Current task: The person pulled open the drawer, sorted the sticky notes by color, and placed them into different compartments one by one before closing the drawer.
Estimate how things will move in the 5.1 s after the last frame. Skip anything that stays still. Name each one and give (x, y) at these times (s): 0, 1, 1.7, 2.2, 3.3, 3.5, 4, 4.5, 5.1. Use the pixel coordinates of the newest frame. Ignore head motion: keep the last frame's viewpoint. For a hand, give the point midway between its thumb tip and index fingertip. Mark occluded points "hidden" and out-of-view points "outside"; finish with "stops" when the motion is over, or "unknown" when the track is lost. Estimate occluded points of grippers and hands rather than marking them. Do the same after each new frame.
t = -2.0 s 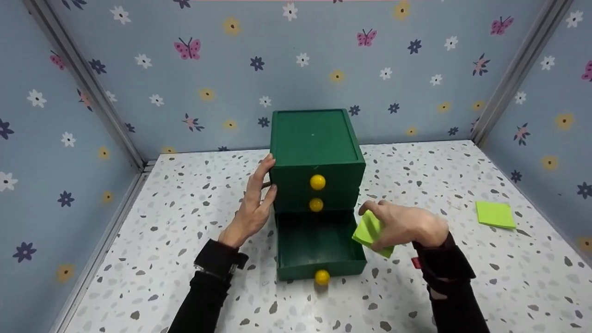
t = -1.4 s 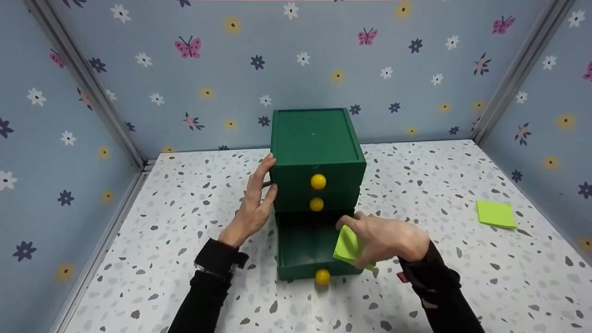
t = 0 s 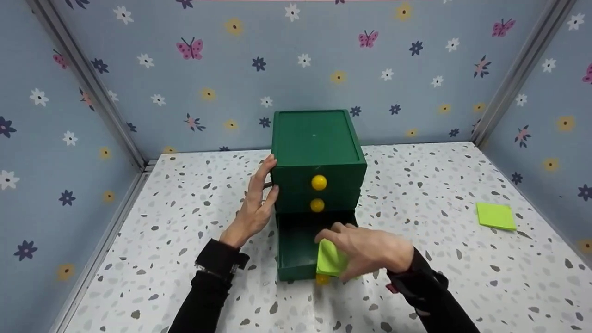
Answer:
lime green sticky note pad: (331, 259) (327, 261) (322, 263) (315, 266) (316, 249) (316, 249) (312, 247) (311, 247) (315, 253)
right hand: (323, 257) (314, 261) (309, 263) (305, 264) (308, 247) (308, 246) (305, 244) stops

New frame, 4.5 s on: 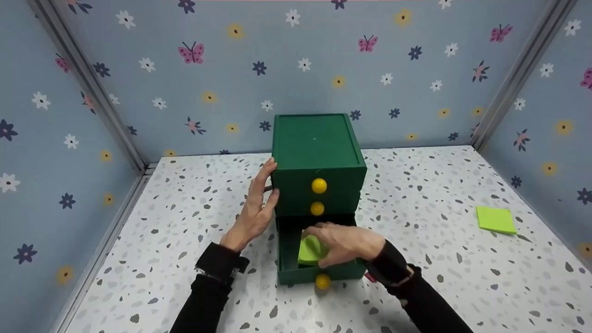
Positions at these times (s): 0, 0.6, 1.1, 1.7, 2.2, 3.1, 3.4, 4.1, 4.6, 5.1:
lime green sticky note pad: (496, 220) (496, 220) (496, 220) (496, 220) (496, 220) (491, 212) (483, 212) (445, 222) (441, 216) (406, 198)
right hand: (304, 247) (304, 244) (344, 204) (469, 186) (472, 211) (481, 210) (474, 207) (438, 212) (424, 206) (390, 189)

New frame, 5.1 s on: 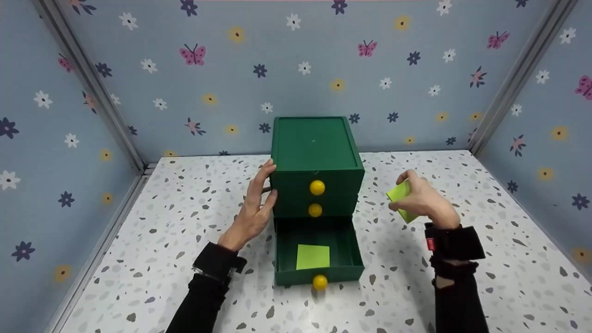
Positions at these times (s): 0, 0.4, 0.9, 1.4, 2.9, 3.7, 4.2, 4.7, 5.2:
lime green sticky note pad: (313, 257) (313, 257) (313, 257) (313, 257) (313, 257) (313, 257) (306, 249) (305, 237) hidden
lime green sticky note pad: (402, 200) (367, 204) (342, 219) (329, 232) (329, 252) (331, 248) (329, 242) (328, 233) hidden
green drawer with yellow knob: (318, 257) (318, 257) (318, 257) (318, 257) (318, 257) (319, 257) (317, 250) (315, 241) hidden
right hand: (388, 192) (360, 199) (334, 213) (320, 228) (322, 239) (305, 282) (304, 275) (303, 265) unknown

